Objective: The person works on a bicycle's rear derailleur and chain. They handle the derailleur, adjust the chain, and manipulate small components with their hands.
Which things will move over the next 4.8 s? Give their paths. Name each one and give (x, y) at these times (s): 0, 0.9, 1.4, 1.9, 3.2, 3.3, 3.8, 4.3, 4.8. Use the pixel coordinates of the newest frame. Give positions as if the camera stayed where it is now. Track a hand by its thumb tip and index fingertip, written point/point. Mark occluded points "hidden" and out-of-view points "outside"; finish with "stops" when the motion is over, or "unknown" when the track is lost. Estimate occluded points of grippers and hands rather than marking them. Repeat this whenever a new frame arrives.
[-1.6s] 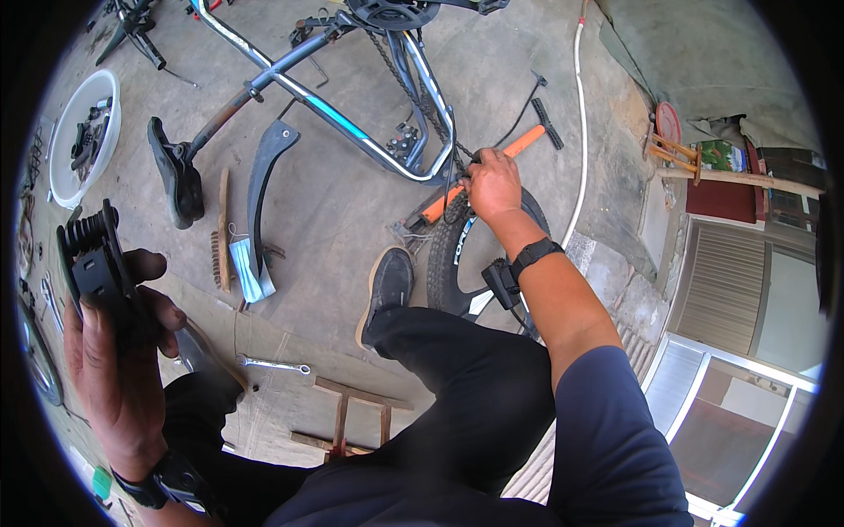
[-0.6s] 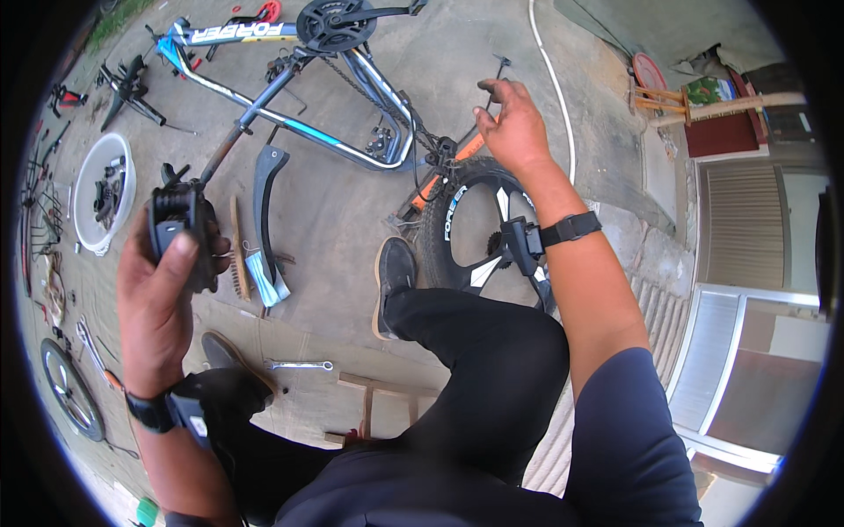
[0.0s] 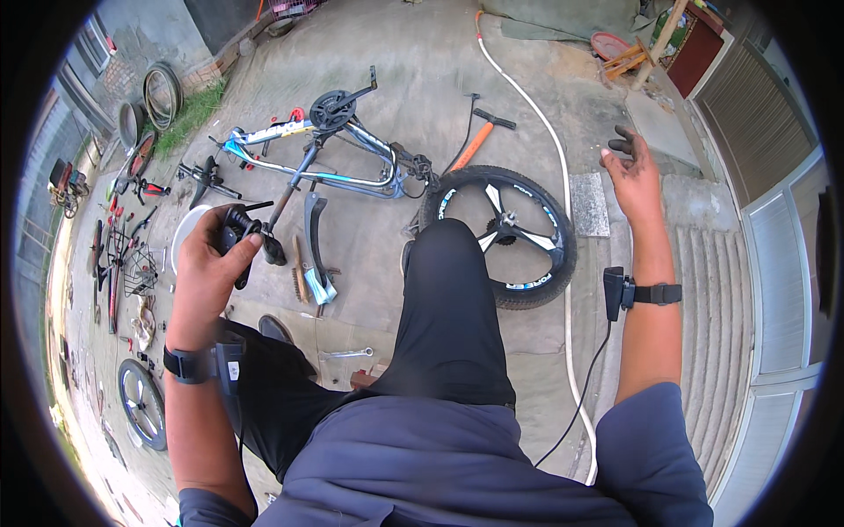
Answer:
black folding hex key multi-tool: (235, 235) (317, 135) (394, 141) (397, 160) (409, 166) (409, 167) (407, 176) (415, 188) (415, 185)
left hand: (259, 239)/(243, 214) (327, 141)/(316, 114) (395, 154)/(389, 132) (391, 172)/(399, 154) (399, 167)/(411, 167) (400, 168)/(411, 167) (413, 182)/(398, 172) (420, 169)/(415, 183) (418, 164)/(411, 173)
right hand: (602, 151)/(617, 129) (585, 131)/(593, 111) (518, 138)/(517, 140) (522, 143)/(522, 148) (522, 134)/(524, 137) (522, 134)/(524, 137) (523, 136)/(525, 138) (525, 137)/(527, 138) (519, 142)/(521, 140)

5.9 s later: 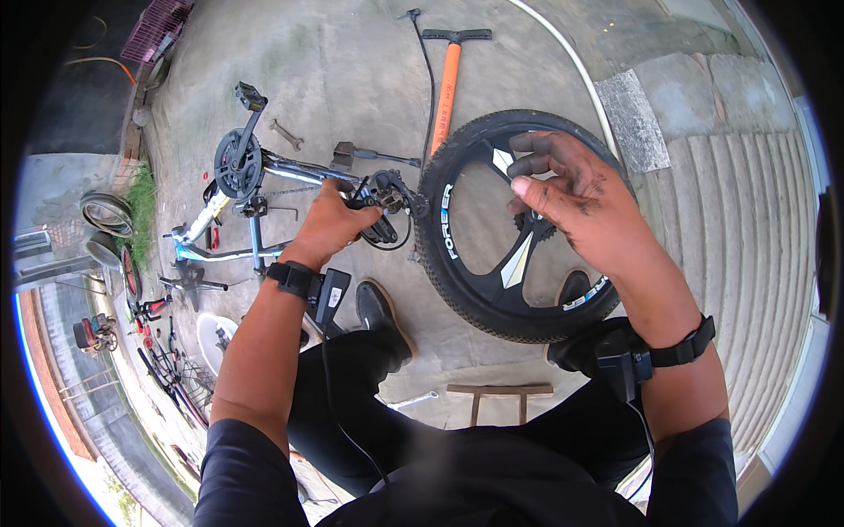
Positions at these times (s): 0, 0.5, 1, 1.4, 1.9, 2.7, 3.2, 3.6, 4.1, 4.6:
black folding hex key multi-tool: (373, 224) (333, 229) (341, 213) (352, 212) (361, 211) (383, 229) (354, 215) (356, 213) (363, 210) (385, 232)
left hand: (373, 208)/(349, 192) (336, 217)/(326, 207) (346, 228)/(337, 195) (346, 226)/(356, 199) (348, 221)/(362, 201) (394, 206)/(372, 215) (349, 229)/(349, 202) (342, 221)/(355, 200) (350, 212)/(362, 201) (392, 208)/(376, 220)
right hand: (516, 185)/(514, 150) (516, 199)/(517, 159) (522, 200)/(519, 157) (526, 201)/(527, 156) (529, 201)/(533, 157) (536, 203)/(534, 156) (539, 203)/(537, 157) stops

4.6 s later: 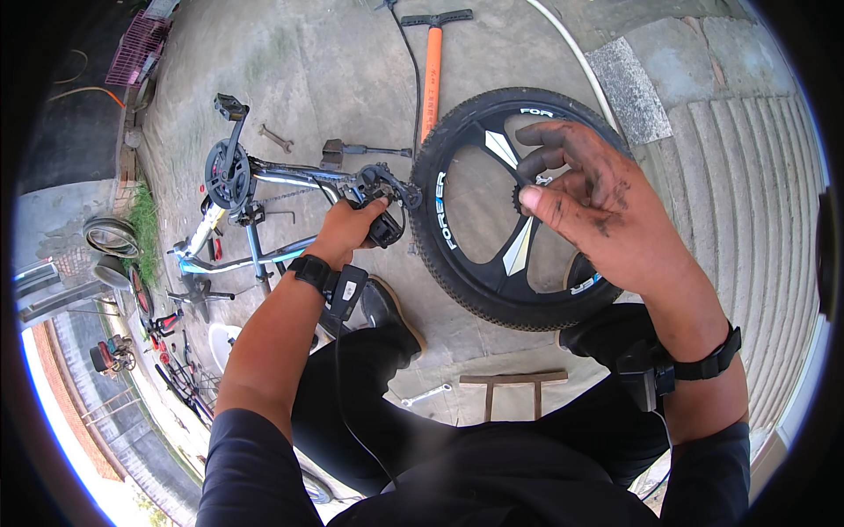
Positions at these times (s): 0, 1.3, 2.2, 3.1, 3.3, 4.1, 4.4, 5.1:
black folding hex key multi-tool: (381, 227) (353, 218) (360, 215) (354, 213) (355, 213) (364, 214) (373, 200) (348, 190)
left hand: (385, 202)/(371, 215) (360, 233)/(350, 202) (366, 230)/(346, 211) (340, 222)/(353, 203) (345, 223)/(352, 204) (363, 231)/(368, 208) (374, 206)/(361, 191) (340, 167)/(332, 172)
right hand: (525, 196)/(525, 139) (510, 204)/(512, 147) (530, 207)/(527, 137) (525, 217)/(523, 145) (525, 220)/(524, 147) (530, 231)/(530, 155) (530, 231)/(528, 157) (541, 229)/(536, 151)

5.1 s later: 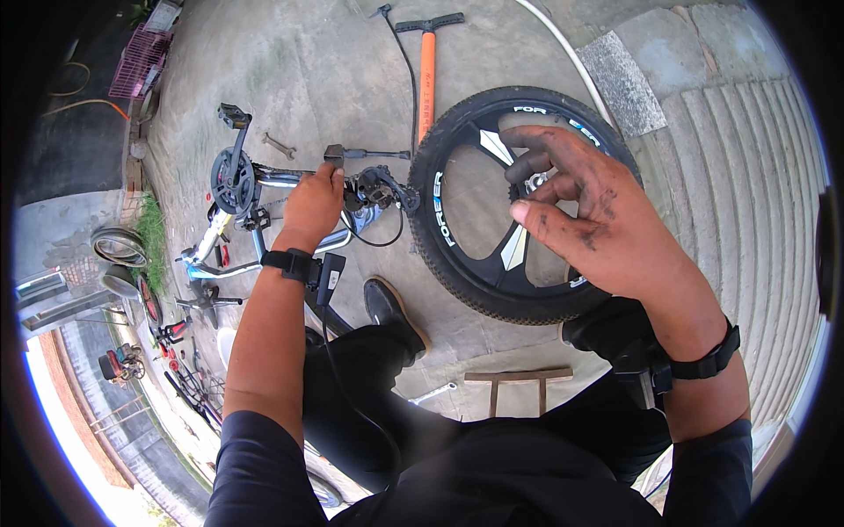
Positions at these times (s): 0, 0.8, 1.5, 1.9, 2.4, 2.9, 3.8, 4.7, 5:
black folding hex key multi-tool: (346, 192) (340, 191) (342, 219) (351, 229) (352, 229) (362, 228) (389, 187) (384, 165) (370, 171)
left hand: (338, 171)/(331, 177) (344, 191)/(326, 181) (329, 206)/(325, 217) (338, 219)/(343, 224) (328, 215)/(333, 219) (429, 319)/(418, 262) (308, 344)/(299, 300) (331, 345)/(323, 315) (337, 343)/(335, 312)
right hand: (520, 214)/(512, 141) (517, 219)/(506, 147) (505, 223)/(497, 149) (489, 230)/(482, 155) (464, 232)/(462, 166) (390, 215)/(419, 212) (409, 199)/(405, 167) (387, 171)/(395, 145) (382, 170)/(372, 148)

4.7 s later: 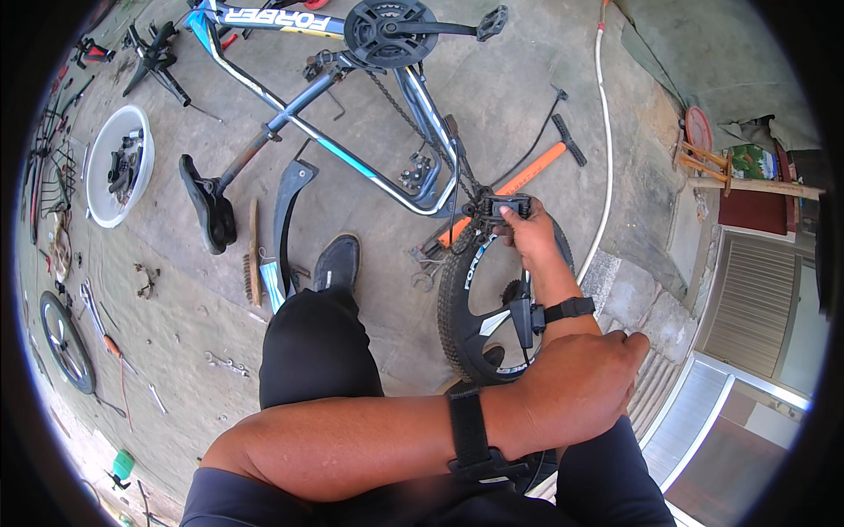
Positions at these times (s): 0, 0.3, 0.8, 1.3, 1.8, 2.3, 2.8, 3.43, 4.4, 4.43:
black folding hex key multi-tool: (509, 207) (502, 200) (499, 191) (475, 207) (467, 219) (476, 226) (491, 225) (502, 222) (506, 202) (506, 201)
left hand: (625, 379)/(620, 359) (620, 378)/(615, 359) (622, 372)/(616, 355) (636, 366)/(639, 344) (630, 365)/(635, 347) (629, 365)/(632, 348) (629, 373)/(628, 353) stops
right hand: (500, 209)/(512, 196) (504, 207)/(505, 182) (487, 187)/(502, 184) (472, 233)/(452, 209) (461, 217)/(469, 204) (462, 229)/(480, 209) (502, 249)/(496, 199) (510, 238)/(512, 208) (503, 185)/(512, 188) (502, 184)/(511, 186)

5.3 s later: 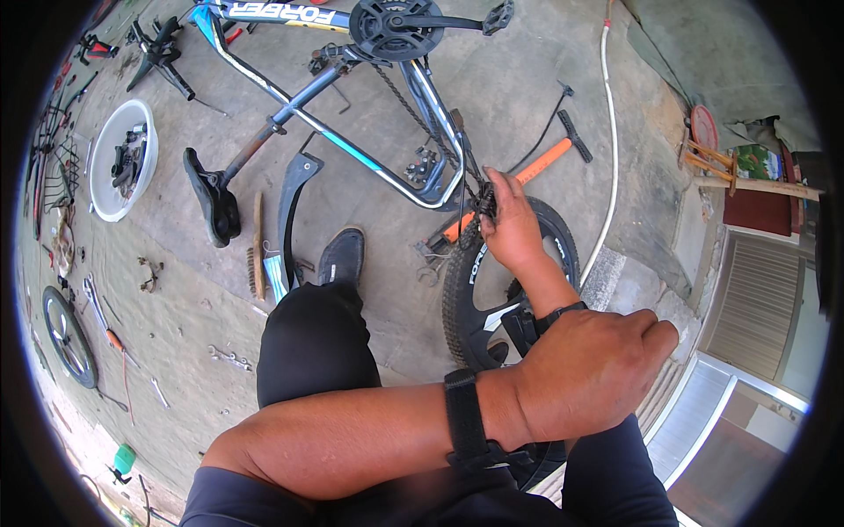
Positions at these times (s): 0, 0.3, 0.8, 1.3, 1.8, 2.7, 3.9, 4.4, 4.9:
black folding hex key multi-tool: (491, 199) (499, 203) (533, 202) (554, 224) (441, 315) (429, 279) hidden hidden hidden
black rear derailleur: (480, 204) (480, 204) (480, 204) (480, 204) (480, 204) (497, 209) (645, 223) (614, 199) (616, 194)
bicycle chain: (405, 103) (405, 103) (405, 103) (405, 103) (405, 103) (405, 103) (458, 92) (450, 86) (450, 84)
left hand: (640, 368)/(649, 347) (641, 364)/(646, 348) (642, 365)/(646, 347) (636, 367)/(644, 346) (625, 368)/(633, 351) (615, 370)/(615, 356) (539, 185)/(532, 181) (506, 166)/(511, 181) (506, 163)/(507, 172)
right hand: (488, 216)/(488, 174) (483, 216)/(501, 188) (514, 208)/(531, 186) (548, 212)/(553, 208) (415, 315)/(429, 297) (467, 225)/(493, 196) (523, 202)/(539, 176) (509, 191)/(528, 155) (508, 191)/(529, 155)

